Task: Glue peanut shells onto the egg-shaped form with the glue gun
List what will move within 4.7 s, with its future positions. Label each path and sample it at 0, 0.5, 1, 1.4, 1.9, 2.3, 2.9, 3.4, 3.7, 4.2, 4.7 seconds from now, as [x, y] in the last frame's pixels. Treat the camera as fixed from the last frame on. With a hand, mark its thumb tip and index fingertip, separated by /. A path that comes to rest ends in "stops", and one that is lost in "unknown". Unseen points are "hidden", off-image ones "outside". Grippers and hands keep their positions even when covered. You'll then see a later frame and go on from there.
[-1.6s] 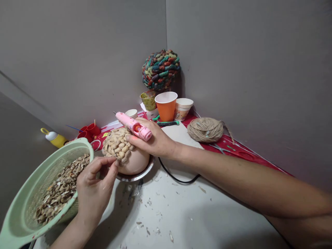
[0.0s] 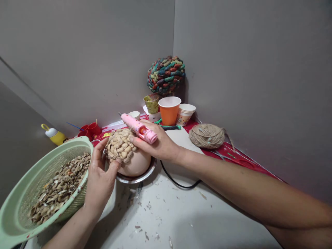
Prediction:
pink glue gun: [139, 128] [138, 128] [140, 120] [173, 104] [197, 157] [186, 161] [206, 146] [198, 142] [191, 143] [191, 137] [184, 131]
left hand: [119, 157]/[110, 139] [118, 157]/[110, 139] [89, 161]/[86, 146] [78, 140]/[76, 119] [121, 178]/[119, 153] [112, 149]/[106, 136] [115, 114]/[113, 112] unknown
right hand: [134, 139]/[142, 139] [134, 139]/[142, 139] [129, 131]/[134, 131] [144, 113]/[148, 128] [167, 182]/[183, 178] [171, 173]/[184, 173] [179, 146]/[182, 153] [178, 144]/[182, 151] [176, 146]/[180, 152] [174, 144]/[179, 148] [172, 150]/[178, 148]

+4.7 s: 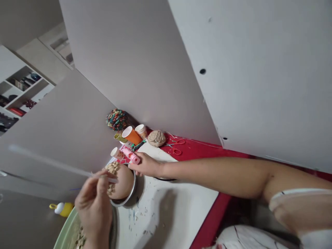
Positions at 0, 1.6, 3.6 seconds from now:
long translucent glue stick: [65, 167] [159, 209] [167, 179]
left hand: [103, 176]/[108, 175] [138, 173]/[142, 166] [154, 165]/[165, 164]

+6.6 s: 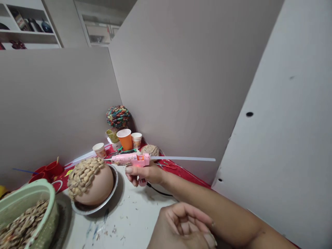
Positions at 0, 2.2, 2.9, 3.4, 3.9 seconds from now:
pink glue gun: [132, 160] hidden [104, 157] [104, 157] [108, 156]
long translucent glue stick: [182, 158] hidden [150, 185] [149, 185] [162, 149]

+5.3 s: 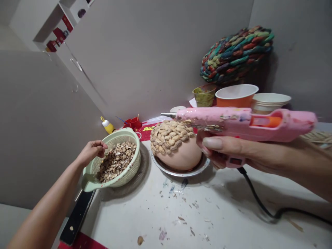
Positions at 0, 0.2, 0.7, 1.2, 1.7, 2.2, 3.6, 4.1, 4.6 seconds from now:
pink glue gun: [239, 124] [239, 125] [237, 127] [238, 127] [240, 126] hidden [238, 131] [234, 128] [229, 124]
long translucent glue stick: [325, 128] [322, 127] [318, 128] hidden hidden hidden hidden hidden hidden
left hand: [106, 148]/[107, 148] [107, 141]/[108, 145] [120, 157]/[117, 148] [110, 151]/[109, 149] [121, 147]/[121, 145] [121, 147]/[121, 145] [122, 147]/[122, 145] [119, 146]/[118, 142] [188, 156]/[174, 145]
right hand: [265, 128]/[234, 152] [218, 139]/[223, 159] [204, 143]/[223, 163] unknown

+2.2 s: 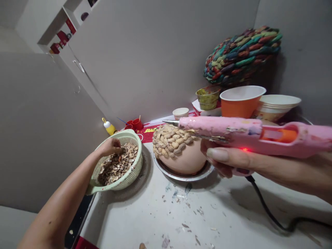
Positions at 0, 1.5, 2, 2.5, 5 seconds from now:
pink glue gun: hidden [244, 137] [240, 135] [235, 131] hidden
peanut shell: hidden hidden hidden [180, 155] [157, 145]
left hand: [122, 149]/[123, 146] [124, 149]/[124, 147] [120, 148]/[120, 144] [191, 163]/[176, 150] [158, 148]/[153, 136]

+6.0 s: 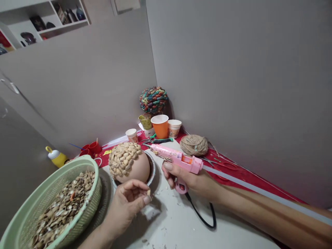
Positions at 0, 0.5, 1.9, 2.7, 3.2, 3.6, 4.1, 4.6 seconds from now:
pink glue gun: [177, 159] [174, 160] [176, 202] [175, 201] [174, 199] [172, 197] [171, 197] [170, 196]
long translucent glue stick: [265, 193] [269, 195] [245, 229] [239, 231] [240, 230] [243, 233] stops
peanut shell: [149, 193] [142, 182] [133, 178] [136, 182] [135, 181] [135, 181] [133, 180] [132, 178]
left hand: [151, 198]/[148, 192] [142, 185]/[141, 181] [132, 181]/[129, 172] [135, 183]/[128, 168] [134, 182]/[126, 167] [133, 182]/[125, 166] [131, 180]/[123, 164] [129, 179]/[121, 164]
right hand: [161, 163]/[166, 177] [161, 165]/[164, 179] [165, 214]/[182, 209] [164, 210]/[181, 209] [162, 206]/[179, 207] [162, 206]/[179, 206] [162, 203]/[176, 206] [160, 201]/[176, 203]

